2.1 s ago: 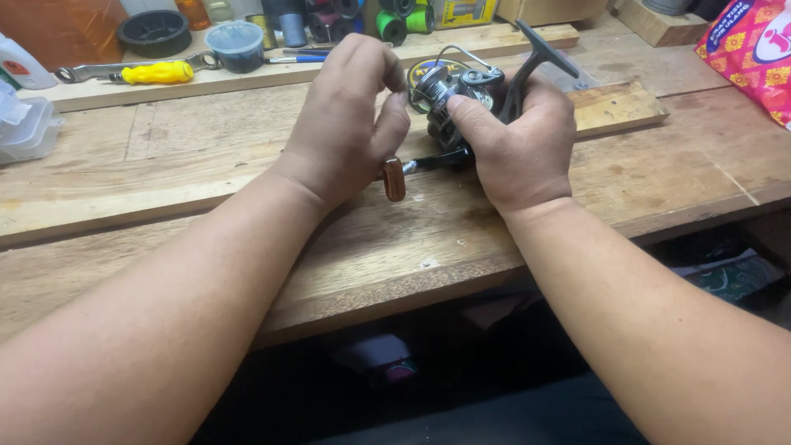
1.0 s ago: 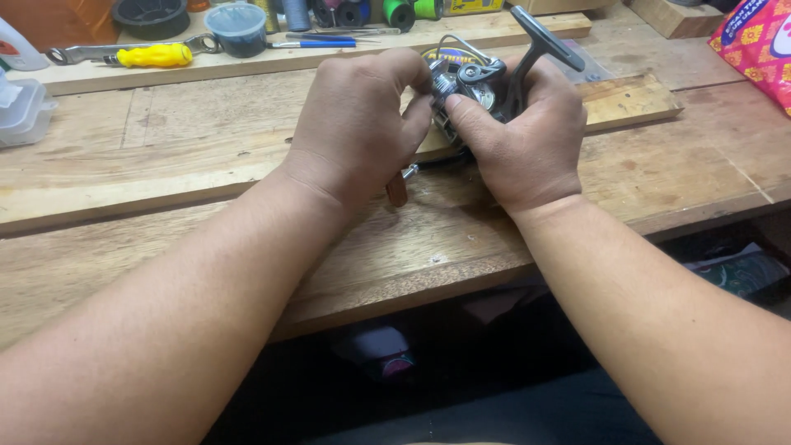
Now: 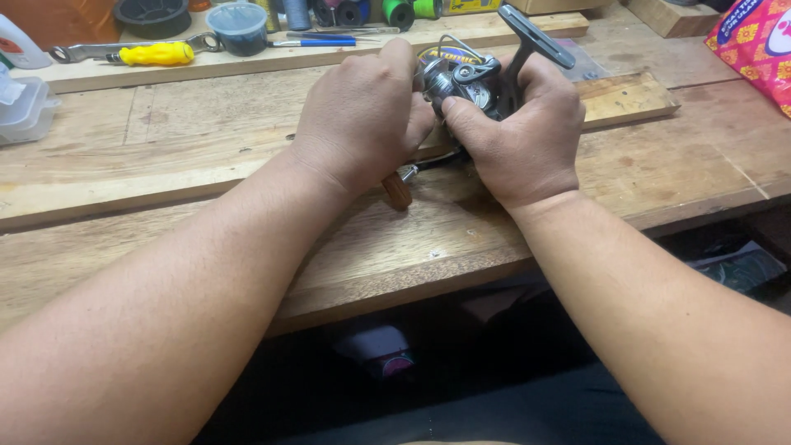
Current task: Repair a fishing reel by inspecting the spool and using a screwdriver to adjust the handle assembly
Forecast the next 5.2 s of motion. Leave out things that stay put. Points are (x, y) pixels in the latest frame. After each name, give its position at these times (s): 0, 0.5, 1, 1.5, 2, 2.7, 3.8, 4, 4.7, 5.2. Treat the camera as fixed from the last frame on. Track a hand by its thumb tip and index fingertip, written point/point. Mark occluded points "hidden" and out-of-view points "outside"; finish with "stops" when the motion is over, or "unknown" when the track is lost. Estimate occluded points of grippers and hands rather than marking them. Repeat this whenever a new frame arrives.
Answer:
left hand: (414, 105)/(395, 81) (419, 99)/(413, 98) (422, 99)/(403, 82) (418, 98)/(404, 77) (418, 99)/(404, 80) (417, 87)/(403, 85) (406, 77)/(402, 96) (406, 85)/(377, 107) (385, 58)/(359, 80) (387, 49)/(384, 55)
right hand: (450, 96)/(474, 78) (447, 96)/(473, 79) (448, 101)/(477, 98) (447, 96)/(478, 95) (450, 95)/(475, 87) (449, 99)/(469, 86) (444, 103)/(473, 92) (442, 102)/(472, 90) (455, 102)/(480, 84) (446, 104)/(472, 90)

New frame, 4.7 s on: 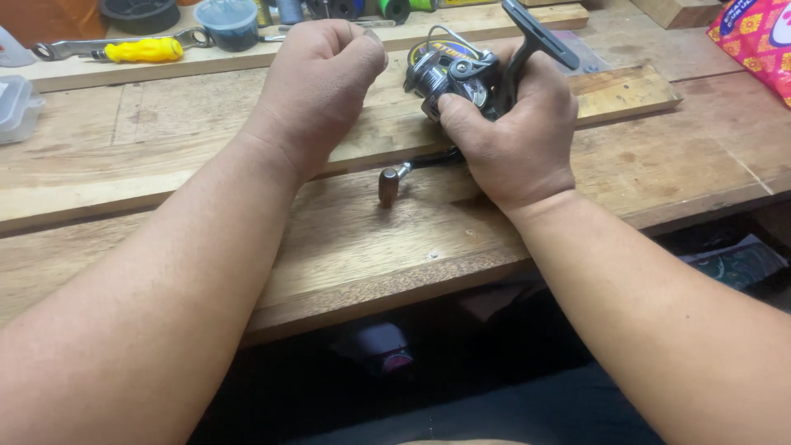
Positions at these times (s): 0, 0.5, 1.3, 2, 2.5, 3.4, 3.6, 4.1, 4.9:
spinning fishing reel: (467, 89) (459, 89) (460, 95) (470, 96) (463, 102) (499, 148) (506, 147) (550, 118) (544, 99)
left hand: (377, 52)/(350, 76) (379, 43)/(376, 49) (406, 85)/(393, 93) (353, 30)/(347, 42) outside/(271, 13) outside (318, 42)/outside (372, 63)/(374, 69) outside
right hand: (450, 97)/(475, 78) (441, 100)/(467, 84) (461, 79)/(474, 73) (483, 79)/(498, 71) (473, 91)/(476, 77) (530, 108)/(495, 78) (540, 111)/(489, 84) (586, 78)/(533, 78) (586, 67)/(540, 81)

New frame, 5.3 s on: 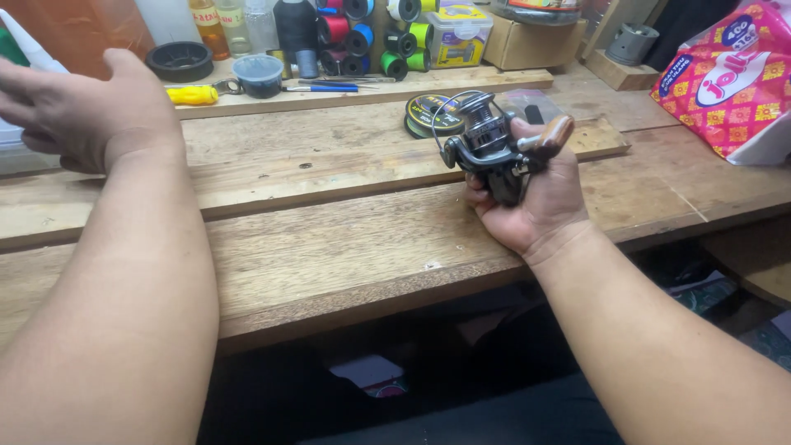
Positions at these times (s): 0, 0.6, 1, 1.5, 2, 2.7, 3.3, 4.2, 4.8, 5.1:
spinning fishing reel: (494, 151) (461, 152) (404, 180) (352, 140) (338, 104) (218, 111) (61, 126) (66, 135) (145, 118) (234, 112)
yellow-handled screwdriver: (188, 95) (188, 95) (188, 95) (188, 95) (188, 95) (188, 95) (188, 95) (193, 125) (302, 85) (336, 102)
left hand: (106, 65)/outside (343, 132)/(336, 101) (332, 139)/(338, 128) (305, 122)/(302, 99) (322, 126)/(281, 73) (194, 87)/(193, 69) outside/(39, 82) (9, 86)/(50, 86) (109, 65)/(133, 76) (208, 57)/(239, 76)
right hand: (517, 124)/(496, 129) (473, 124)/(471, 129) (408, 159)/(389, 146) (356, 112)/(356, 100) (344, 83)/(333, 72) (257, 108)/(240, 98) (183, 112)/(173, 92) (193, 133)/(218, 127) (303, 89)/(297, 89) (331, 95)/(332, 105)

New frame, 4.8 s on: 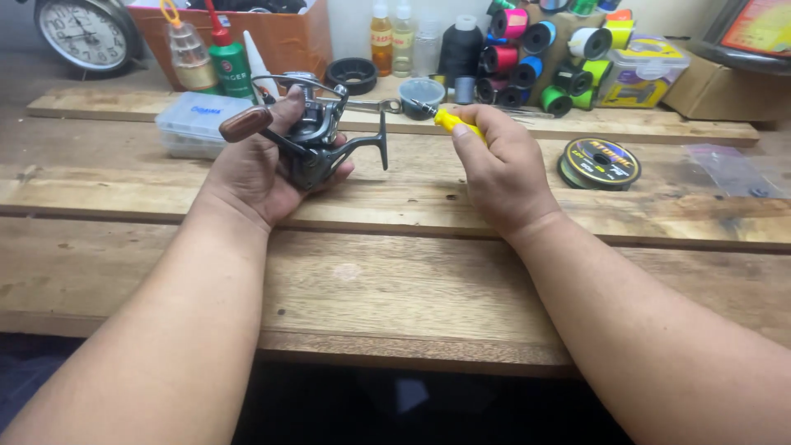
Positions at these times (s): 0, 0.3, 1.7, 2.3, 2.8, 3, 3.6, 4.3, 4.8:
spinning fishing reel: (311, 138) (388, 142) (394, 152) (393, 155) (393, 160) (392, 158) (390, 155) stops
yellow-handled screwdriver: (452, 122) (491, 143) (468, 159) (464, 165) (465, 164) (457, 158) (464, 147) (468, 146) (477, 133)
left hand: (300, 92)/(310, 100) (383, 93)/(398, 108) (405, 125)/(394, 114) (412, 144)/(386, 114) (411, 134)/(386, 121) (412, 134)/(387, 119) (401, 125)/(394, 121) (405, 123)/(391, 118) (401, 118)/(395, 113)
right hand: (456, 127)/(447, 125) (484, 137)/(481, 145) (472, 133)/(459, 166) (468, 144)/(458, 179) (475, 139)/(458, 154) (466, 149)/(469, 148) (480, 139)/(487, 127) (490, 131)/(481, 127) (482, 153)/(485, 121)

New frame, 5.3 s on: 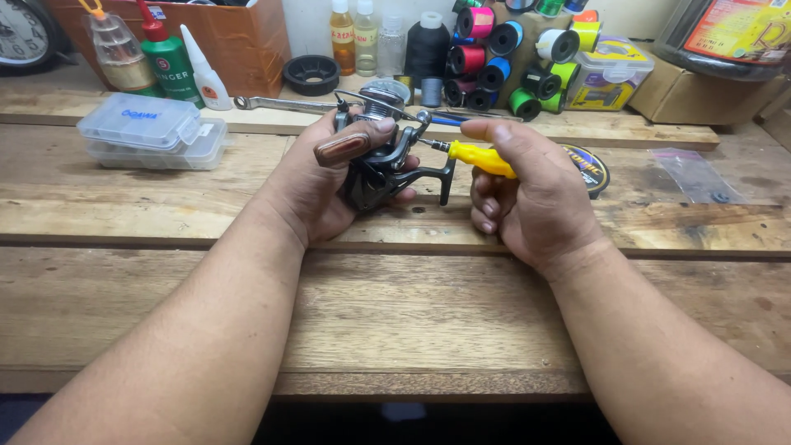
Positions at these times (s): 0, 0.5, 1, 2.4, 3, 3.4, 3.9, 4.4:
yellow-handled screwdriver: (472, 156) (473, 154) (469, 154) (471, 158) (467, 157) (465, 174) (466, 158) (465, 161)
right hand: (499, 128)/(463, 129) (528, 106)/(466, 122) (486, 141)/(477, 128) (475, 150)/(477, 137) (485, 126)/(467, 136) (477, 131)/(457, 139) (452, 155)/(460, 145) (451, 160)/(462, 140)

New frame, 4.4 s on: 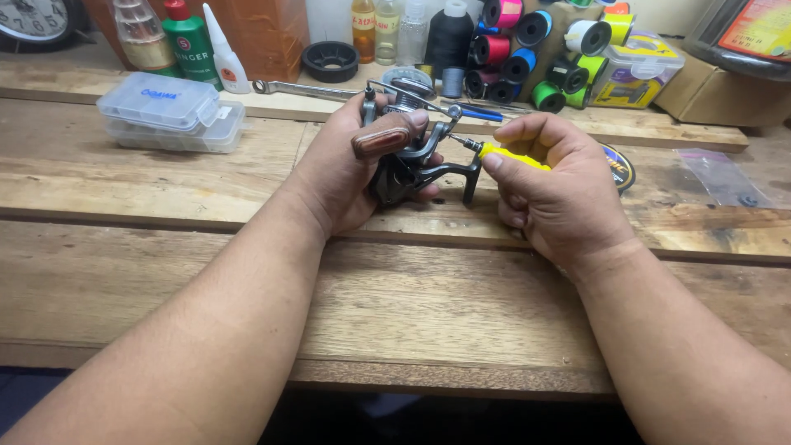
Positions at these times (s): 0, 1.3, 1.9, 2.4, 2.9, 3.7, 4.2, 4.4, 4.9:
spinning fishing reel: (407, 148) (405, 150) (407, 153) (406, 152) (410, 155) (407, 152) (389, 131) stops
yellow-handled screwdriver: (498, 155) (489, 162) (495, 169) (497, 167) (497, 168) (495, 171) (526, 147) (507, 139) (506, 137)
left hand: (429, 110)/(415, 100) (424, 115)/(417, 111) (427, 106)/(427, 110) (424, 100)/(423, 116) (428, 105)/(427, 107) (427, 104)/(428, 106) (387, 81)/(390, 92) stops
right hand: (483, 152)/(495, 132) (470, 172)/(454, 140) (481, 176)/(460, 150) (484, 166)/(459, 147) (482, 158)/(475, 147) (472, 173)/(462, 148) (508, 147)/(500, 129) (499, 144)/(488, 133) (504, 145)/(492, 135)

